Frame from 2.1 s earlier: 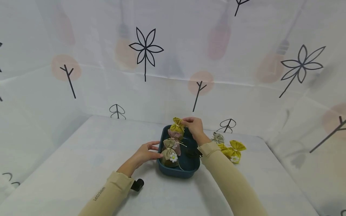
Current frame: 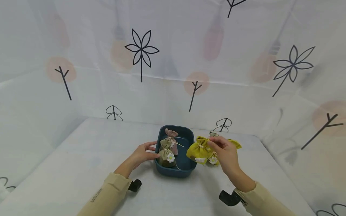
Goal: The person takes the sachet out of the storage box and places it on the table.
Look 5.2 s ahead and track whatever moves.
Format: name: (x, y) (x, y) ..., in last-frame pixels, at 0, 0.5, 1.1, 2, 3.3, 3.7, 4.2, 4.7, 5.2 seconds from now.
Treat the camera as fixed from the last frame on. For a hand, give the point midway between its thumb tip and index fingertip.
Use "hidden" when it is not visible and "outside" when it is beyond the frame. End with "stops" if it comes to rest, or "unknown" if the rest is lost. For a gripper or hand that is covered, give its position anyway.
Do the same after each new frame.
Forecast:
yellow sachet: (200, 151) (210, 159) (226, 165) (231, 161) stops
right hand: (214, 141) (225, 150) (240, 157) (247, 154) (238, 152) (232, 150) (221, 149) (212, 145) (203, 139)

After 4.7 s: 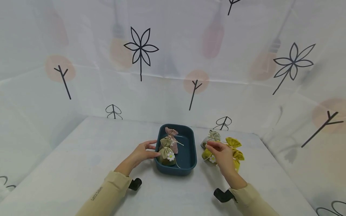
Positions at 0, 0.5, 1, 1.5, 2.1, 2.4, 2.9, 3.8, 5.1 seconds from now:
pink sachet: (172, 140) (172, 140) (172, 140) (172, 140) (172, 140) (172, 140) (172, 140) (173, 141) (178, 134)
right hand: (212, 144) (203, 138) (195, 132) (189, 127) (183, 125) (180, 128) (175, 132) (175, 135) (186, 125)

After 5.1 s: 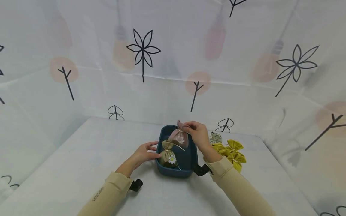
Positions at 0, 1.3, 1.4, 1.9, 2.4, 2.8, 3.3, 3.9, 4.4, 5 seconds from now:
pink sachet: (179, 136) (203, 150) (206, 151) (214, 162) (214, 168) stops
right hand: (188, 126) (217, 140) (219, 142) (227, 152) (227, 159) (226, 158) (228, 155) (219, 152) (206, 147) (191, 141)

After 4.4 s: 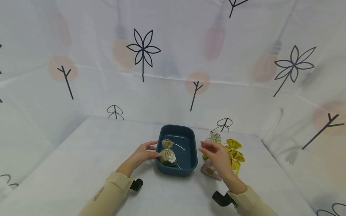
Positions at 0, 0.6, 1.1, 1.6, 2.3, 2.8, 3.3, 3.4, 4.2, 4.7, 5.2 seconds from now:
olive-beige sachet with white flower: (168, 154) (168, 154) (168, 154) (168, 154) (168, 156) (169, 153) (172, 151) (172, 151) (183, 155) (195, 157) (207, 162)
right hand: (205, 146) (191, 140) (181, 137) (174, 139) (173, 146) (176, 143) (181, 139) (182, 139) (195, 144) (209, 147) (222, 151)

